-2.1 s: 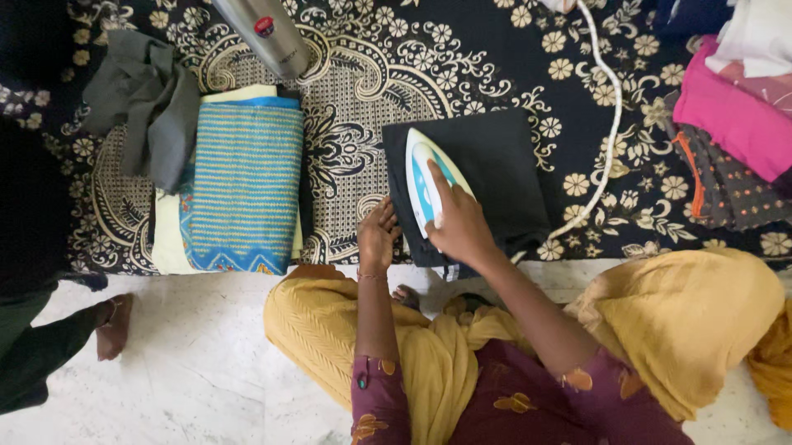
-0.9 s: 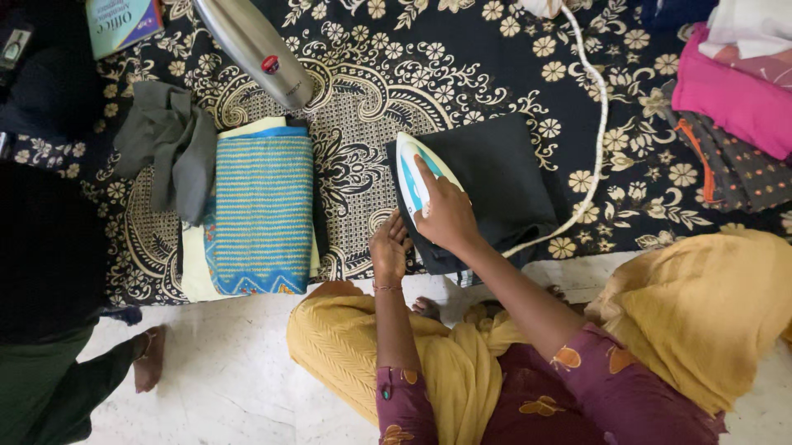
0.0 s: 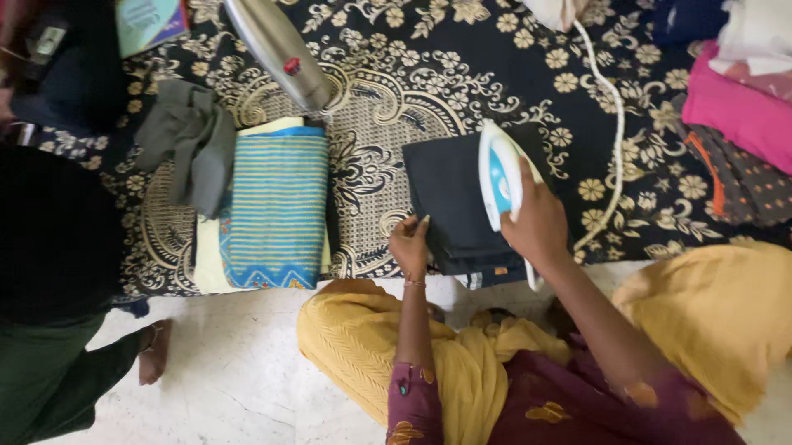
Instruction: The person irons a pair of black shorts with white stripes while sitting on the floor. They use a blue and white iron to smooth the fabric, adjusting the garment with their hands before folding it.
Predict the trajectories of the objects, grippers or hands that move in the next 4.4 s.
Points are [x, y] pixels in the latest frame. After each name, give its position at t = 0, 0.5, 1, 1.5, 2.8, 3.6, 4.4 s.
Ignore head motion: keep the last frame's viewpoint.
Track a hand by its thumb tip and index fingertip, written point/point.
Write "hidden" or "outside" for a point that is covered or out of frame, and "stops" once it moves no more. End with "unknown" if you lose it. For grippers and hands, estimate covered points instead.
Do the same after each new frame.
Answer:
blue and white iron: [505, 174] [519, 164] [553, 161] [554, 156] [553, 186] [508, 188] [457, 196]
right hand: [510, 212]/[527, 155] [529, 198]/[548, 145] [566, 183]/[587, 133] [572, 171]/[586, 125] [555, 222]/[588, 166] [499, 230]/[525, 174] [457, 236]/[472, 175]

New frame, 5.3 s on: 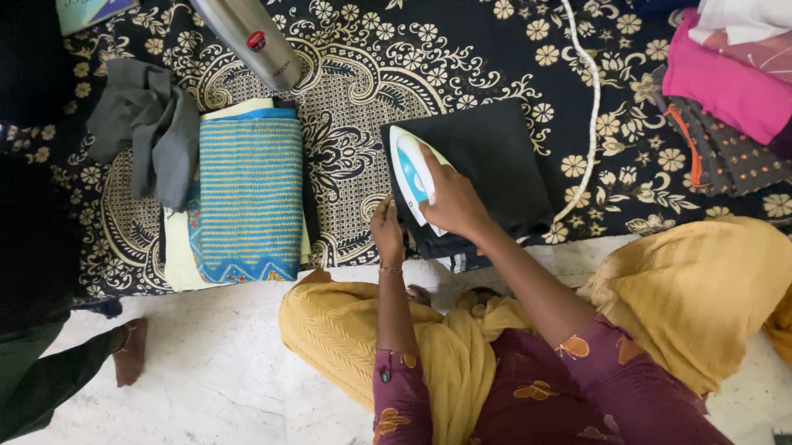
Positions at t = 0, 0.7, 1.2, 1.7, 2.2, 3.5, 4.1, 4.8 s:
blue and white iron: [417, 176] [411, 172] [416, 176] [413, 186] [446, 177] [546, 177] [563, 190] [638, 191]
black shorts with white stripes: [470, 177] [470, 177] [470, 177] [470, 177] [470, 177] [470, 177] [470, 177] [441, 162]
left hand: [392, 204]/[395, 195] [393, 205]/[397, 194] [391, 201]/[399, 194] [371, 202]/[398, 195] [391, 196]/[399, 199] [420, 202]/[406, 204] [419, 204]/[400, 204] [370, 119]/[360, 108]
right hand: [425, 206]/[427, 142] [424, 194]/[418, 137] [426, 200]/[424, 141] [419, 212]/[421, 152] [464, 184]/[467, 133] [561, 204]/[585, 149] [576, 224]/[601, 165] [652, 225]/[683, 181]

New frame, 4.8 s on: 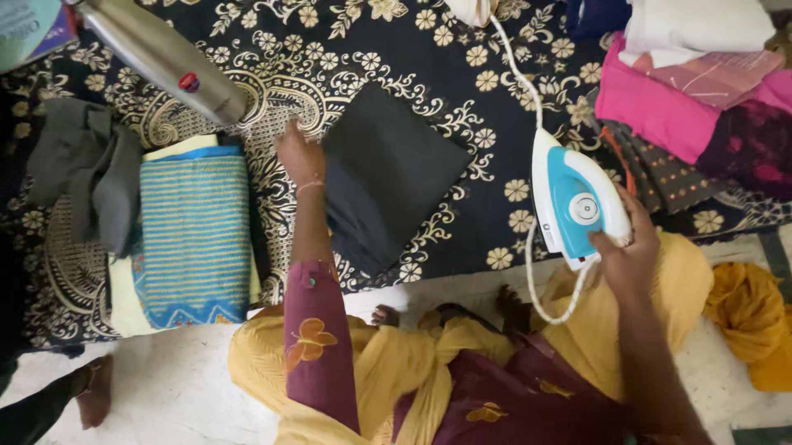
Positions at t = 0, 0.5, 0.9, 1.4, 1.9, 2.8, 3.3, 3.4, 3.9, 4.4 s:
blue and white iron: [577, 201] [586, 192] [587, 190] [585, 197] [400, 217] [377, 217] [372, 215] [369, 216] [356, 212] [354, 189]
black shorts with white stripes: [386, 177] [383, 178] [388, 179] [434, 185] stops
left hand: [313, 134]/[301, 123] [446, 171]/[438, 140] [457, 174]/[446, 153] [414, 249]/[400, 226] [371, 271]/[360, 262] [368, 272]/[363, 272] [367, 273]/[363, 274] [367, 273]/[363, 273] [364, 272]/[362, 272] [346, 265]/[334, 253]
right hand: [591, 235]/[617, 191] [598, 226]/[625, 185] [598, 225]/[631, 183] [594, 234]/[627, 191] [415, 250]/[433, 210] [382, 245]/[398, 199] [376, 243]/[387, 194] [374, 240]/[386, 193] [364, 238]/[370, 192] [358, 220]/[360, 173]

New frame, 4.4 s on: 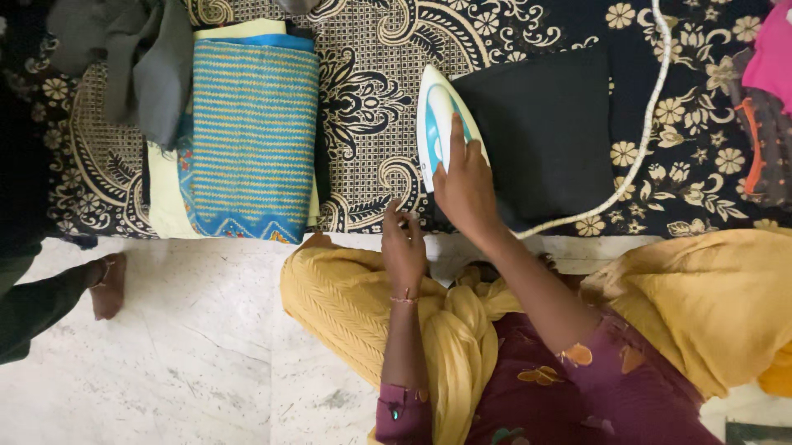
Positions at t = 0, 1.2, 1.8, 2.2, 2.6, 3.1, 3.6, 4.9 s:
blue and white iron: [447, 131] [457, 112] [572, 141] [592, 158] [597, 111] [685, 134] [709, 144] [697, 156]
black shorts with white stripes: [525, 138] [525, 138] [525, 138] [525, 138] [525, 138] [525, 138] [525, 138] [593, 30]
left hand: [411, 215]/[399, 200] [410, 216]/[404, 205] [489, 219]/[467, 187] [493, 226]/[460, 189] [492, 225]/[458, 188] [502, 229]/[486, 188] [523, 222]/[562, 186] outside
right hand: [440, 168]/[462, 113] [463, 112]/[476, 60] [594, 160]/[624, 109] [610, 188]/[641, 133] [617, 130]/[651, 75] [703, 159]/[744, 109] [709, 168]/[758, 121] [699, 178]/[740, 135]

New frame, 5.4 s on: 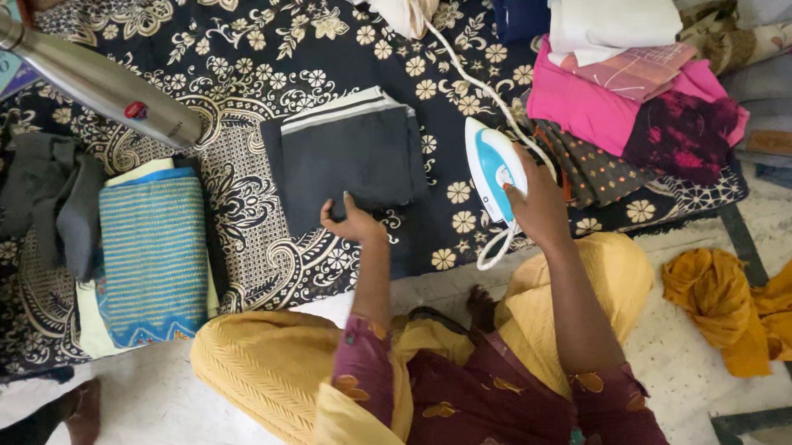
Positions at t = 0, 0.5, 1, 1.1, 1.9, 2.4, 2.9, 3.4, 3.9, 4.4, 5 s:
blue and white iron: [496, 169] [497, 170] [490, 167] [489, 165] [397, 140] [404, 159] [379, 177] [349, 189] [328, 177] [311, 171] [296, 189]
black shorts with white stripes: [344, 161] [363, 172] [349, 167] stops
left hand: [343, 187]/[326, 193] [383, 210]/[364, 217] [377, 188]/[345, 160] [374, 188]/[347, 163] [368, 189]/[344, 167] [368, 193]/[342, 171] [332, 236]/[308, 222] [320, 236]/[314, 244] [314, 242]/[311, 247] [317, 245]/[314, 252] [312, 251]/[312, 256]
right hand: [507, 187]/[519, 144] [507, 189]/[521, 144] [490, 223]/[532, 160] [491, 214]/[530, 158] [410, 165]/[406, 127] [420, 182]/[419, 141] [401, 199]/[395, 154] [373, 215]/[361, 168] [352, 204]/[338, 155] [340, 198]/[323, 149] [318, 223]/[300, 173]

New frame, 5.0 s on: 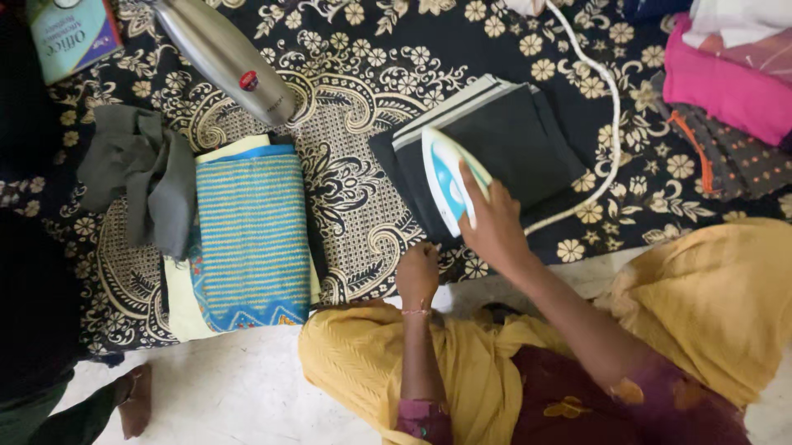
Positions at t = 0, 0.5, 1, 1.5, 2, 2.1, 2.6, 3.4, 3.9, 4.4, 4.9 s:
blue and white iron: [452, 179] [445, 177] [425, 177] [424, 173] [478, 148] [475, 145] [491, 146] [522, 135] [547, 157] [573, 178] [579, 135]
left hand: [435, 246]/[431, 251] [410, 236]/[399, 228] [406, 238]/[396, 228] [410, 242]/[402, 226] [448, 237]/[429, 221] [449, 235]/[424, 221] [463, 237]/[423, 222] [465, 237]/[444, 226] [462, 236]/[439, 226] [456, 236]/[432, 223] [454, 237]/[429, 223]
right hand: [467, 217]/[466, 163] [452, 215]/[441, 165] [428, 219]/[412, 171] [438, 179]/[438, 130] [501, 164]/[493, 115] [496, 162]/[488, 112] [507, 166]/[508, 114] [535, 157]/[547, 102] [559, 180]/[577, 128] [586, 204]/[604, 151] [590, 150]/[610, 98]

